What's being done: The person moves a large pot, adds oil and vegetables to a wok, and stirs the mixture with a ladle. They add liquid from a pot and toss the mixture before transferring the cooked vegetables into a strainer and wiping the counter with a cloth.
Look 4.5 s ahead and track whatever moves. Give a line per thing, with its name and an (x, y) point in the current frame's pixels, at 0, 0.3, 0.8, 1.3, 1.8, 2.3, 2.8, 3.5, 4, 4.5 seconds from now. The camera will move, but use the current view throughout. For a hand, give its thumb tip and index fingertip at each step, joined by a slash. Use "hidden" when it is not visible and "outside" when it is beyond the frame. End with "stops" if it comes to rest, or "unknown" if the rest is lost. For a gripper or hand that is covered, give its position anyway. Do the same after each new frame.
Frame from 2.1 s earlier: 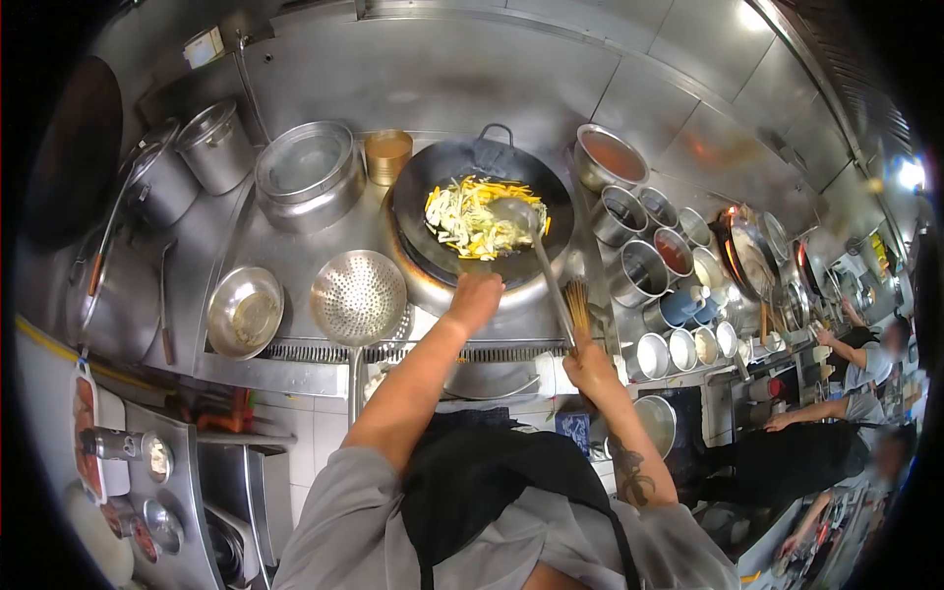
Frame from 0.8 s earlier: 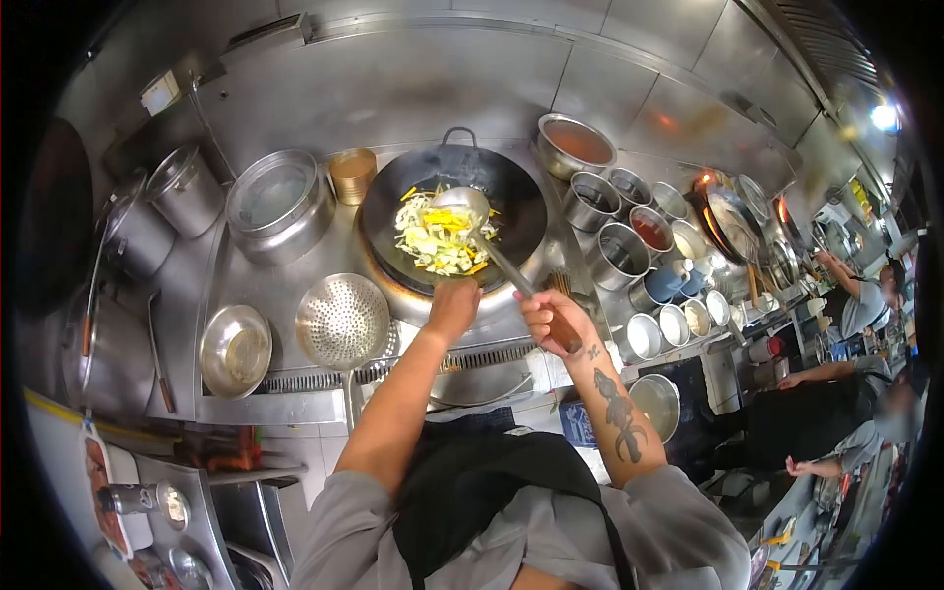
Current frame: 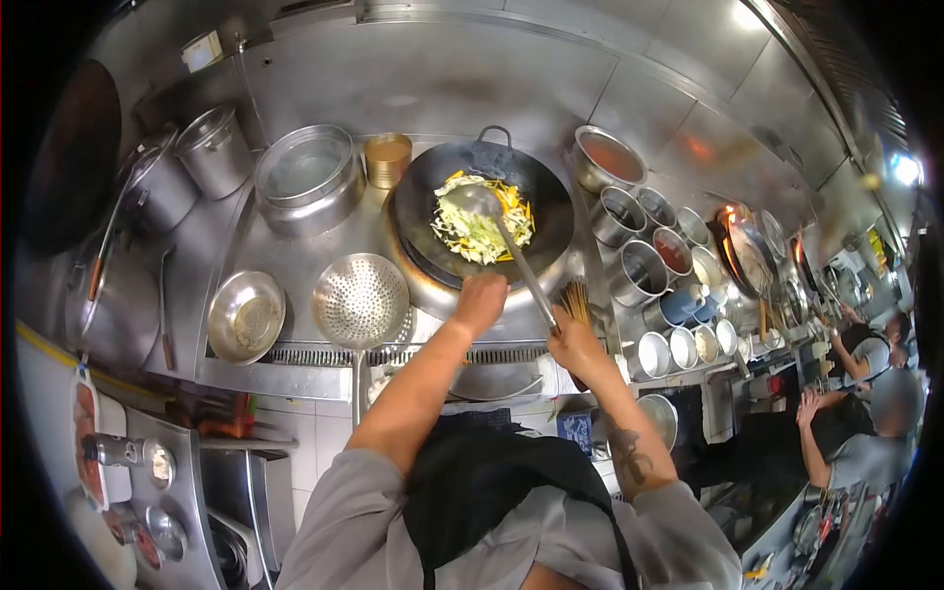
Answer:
long ladle with wooden handle: (522, 265) (509, 272) (499, 273) (495, 262) (499, 279) (359, 183) (287, 189) (289, 156) (358, 178) (556, 241)
left hand: (509, 288)/(501, 293) (507, 291)/(501, 291) (497, 336)/(496, 308) (357, 405)/(335, 383) (363, 422)/(349, 408) (334, 406)/(329, 401) (305, 382)/(298, 374) (335, 210)/(335, 211) (333, 238)/(333, 232) (363, 269)/(362, 260)
right hand: (554, 338)/(553, 317) (561, 343)/(557, 315) (577, 340)/(569, 305) (562, 325)/(558, 295) (575, 327)/(568, 302) (439, 245)/(435, 229) (324, 213)/(322, 215) (383, 247)/(383, 235) (437, 310)/(442, 291) (571, 329)/(576, 310)

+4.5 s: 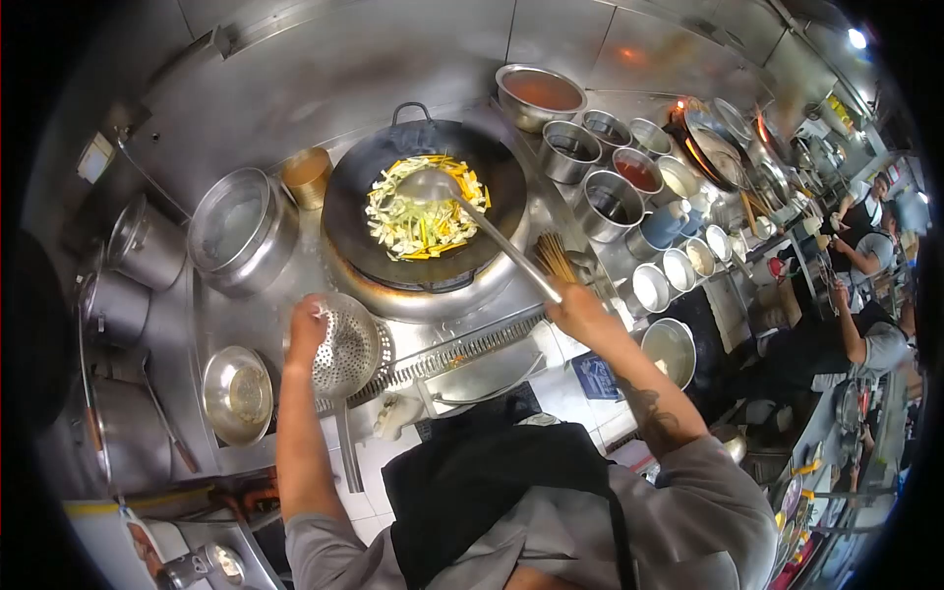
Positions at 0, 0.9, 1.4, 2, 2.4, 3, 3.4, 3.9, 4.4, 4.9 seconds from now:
long ladle with wooden handle: (501, 240) (603, 251) (590, 284) (594, 286) stops
small steel serving ladle: hidden hidden hidden hidden hidden (511, 272) (265, 423) (329, 424) (567, 379) (634, 389)
left hand: (321, 309)/(317, 301) (432, 353)/(429, 354) (445, 360)/(440, 351) (437, 374)/(430, 365) (427, 406)/(418, 397) (324, 475)/(311, 468) (288, 520)/(281, 514) (284, 472)/(280, 465) (340, 467)/(335, 457) (339, 454)/(335, 443)
right hand: (555, 305)/(554, 282) (616, 331)/(620, 310) (604, 327)/(610, 315) (614, 320)/(614, 312) (635, 317)/(631, 301) (546, 340)/(539, 320) (333, 460)/(328, 450) (373, 471)/(374, 472) (566, 449)/(558, 439) (632, 457)/(623, 444)

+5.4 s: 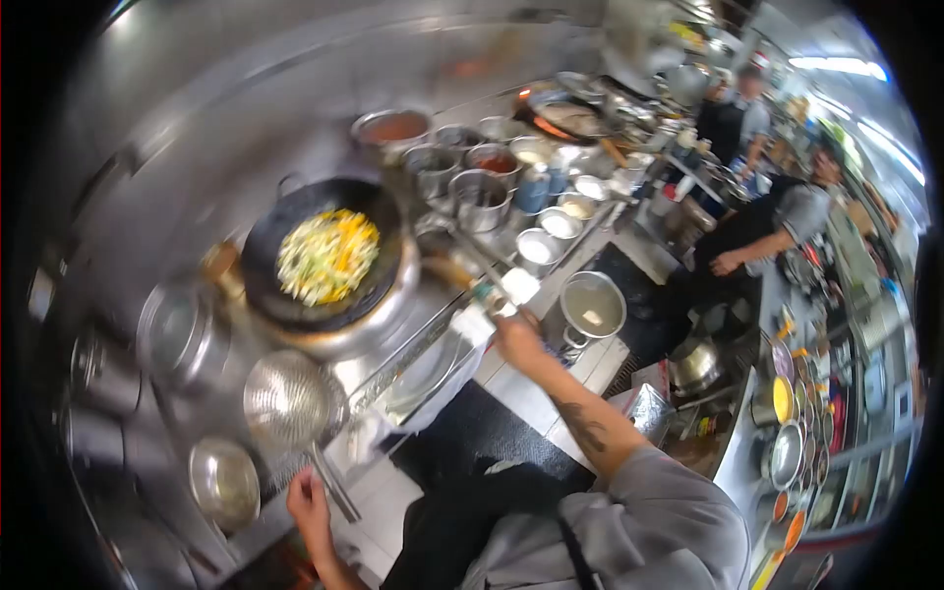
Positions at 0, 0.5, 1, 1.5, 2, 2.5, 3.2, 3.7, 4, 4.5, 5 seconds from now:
small steel serving ladle: (472, 283) (512, 282) (721, 369) (745, 302) (673, 296) (719, 176) (713, 136) (714, 123) (709, 118) (707, 117) (716, 119)
white cloth with blue stripes: hidden hidden hidden (723, 326) (612, 286) (612, 286) hidden hidden hidden hidden hidden
left hand: (314, 480)/(309, 472) (401, 414)/(392, 385) (733, 208)/(720, 220) (743, 274)/(750, 281) (580, 231)/(595, 242) (575, 241)/(578, 252) (617, 177)/(611, 185) (641, 156)/(631, 163) (647, 153)/(637, 159) (646, 148)/(635, 153) (646, 147)/(632, 151)
right hand: (500, 334)/(496, 321) (562, 350)/(567, 332) (696, 417)/(699, 410) (732, 342)/(731, 336) (674, 318)/(676, 318) (718, 200)/(717, 202) (713, 146)/(714, 147) (716, 131)/(716, 133) (711, 127)/(713, 128) stops

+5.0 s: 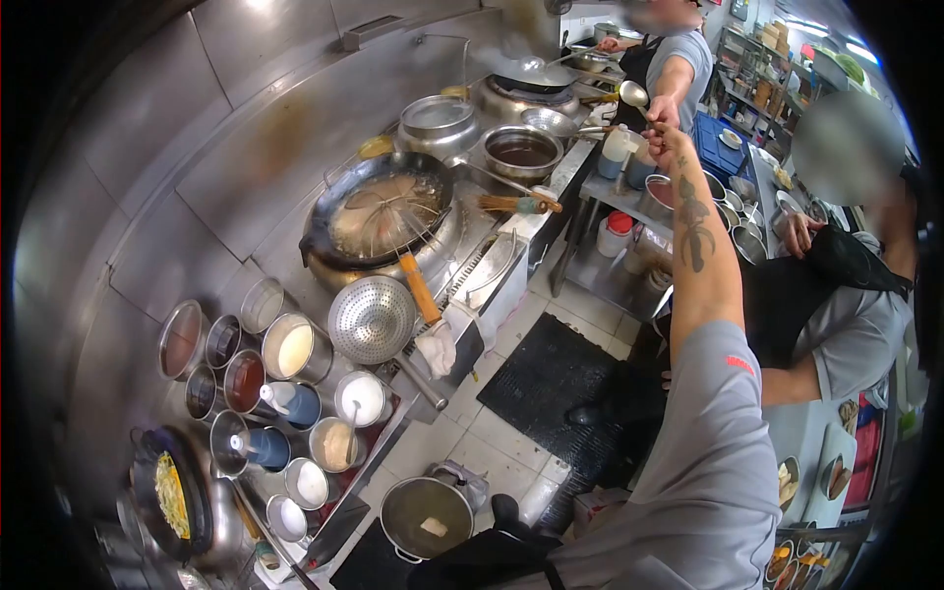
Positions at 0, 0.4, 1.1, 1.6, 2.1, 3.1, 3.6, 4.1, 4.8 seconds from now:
left hand: (184, 572)/(191, 556) outside/(179, 582) unknown
right hand: (650, 120)/(647, 126) (653, 125)/(645, 128) outside outside unknown

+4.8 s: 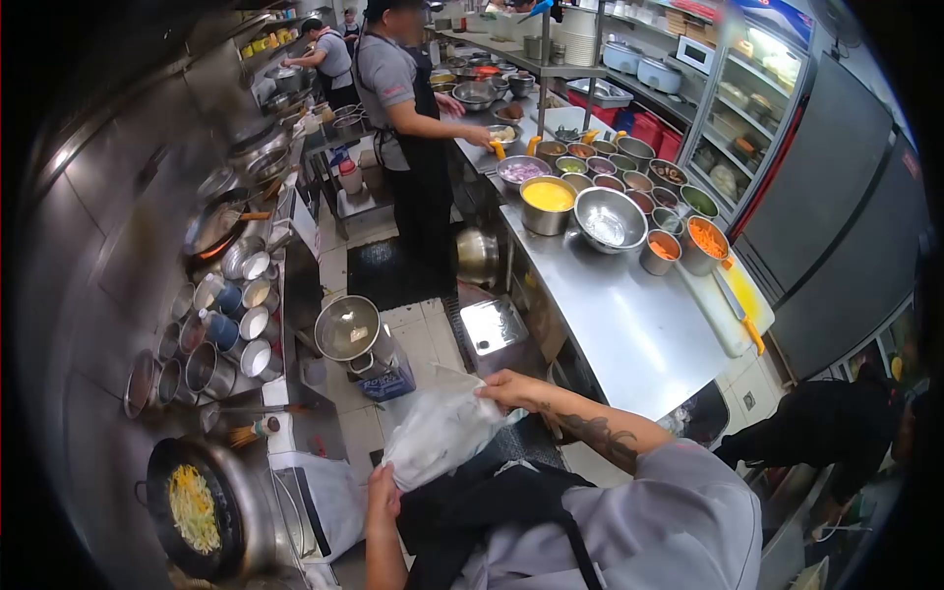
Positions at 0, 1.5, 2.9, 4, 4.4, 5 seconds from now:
white cloth with blue stripes: (443, 429) (538, 306) (639, 375) (680, 315) (635, 371) (635, 367)
left hand: (388, 461)/(394, 457) (424, 246)/(429, 237) (581, 398)/(590, 386) (615, 289)/(618, 288) (576, 350)/(573, 349) (581, 360)/(579, 334)
right hand: (476, 389)/(474, 396) (647, 243)/(637, 223) (677, 419)/(676, 404) (733, 375)/(734, 373) (679, 417)/(680, 414) (667, 417)/(672, 399)

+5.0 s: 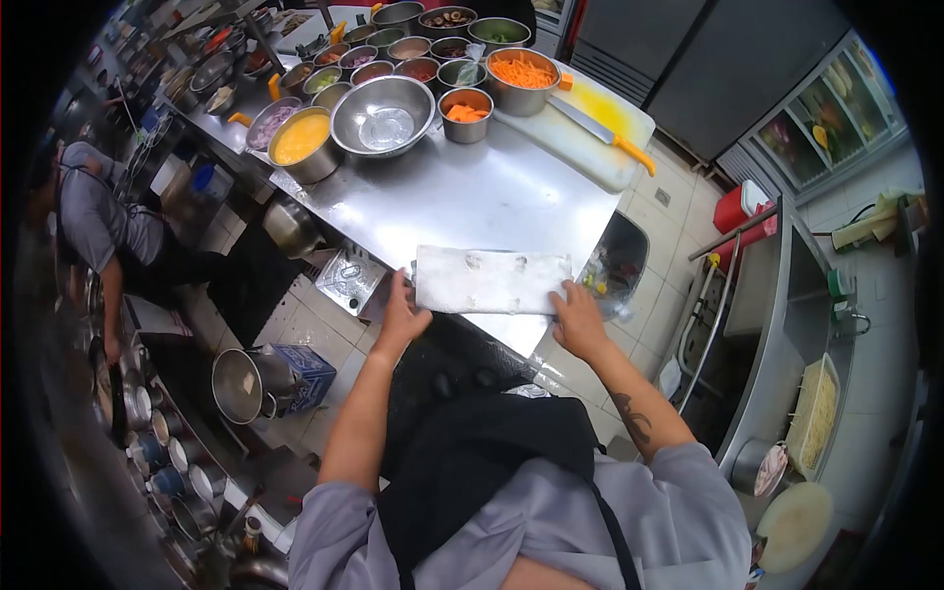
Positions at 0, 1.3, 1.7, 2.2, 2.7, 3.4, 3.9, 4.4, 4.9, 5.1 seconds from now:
white cloth with blue stripes: (491, 280) (486, 304) (458, 337) (402, 403) (349, 533) outside outside outside (326, 575) outside
left hand: (425, 306)/(407, 276) (459, 317)/(457, 284) (451, 320)/(450, 300) (374, 415)/(376, 401) (332, 548)/(331, 514) outside outside outside outside/(391, 587) outside/(421, 587)
right hand: (562, 317)/(557, 296) (522, 275)/(517, 255) (496, 265)/(487, 254) (382, 392)/(375, 389) (321, 537)/(323, 535) outside outside outside (333, 587)/(328, 584) outside

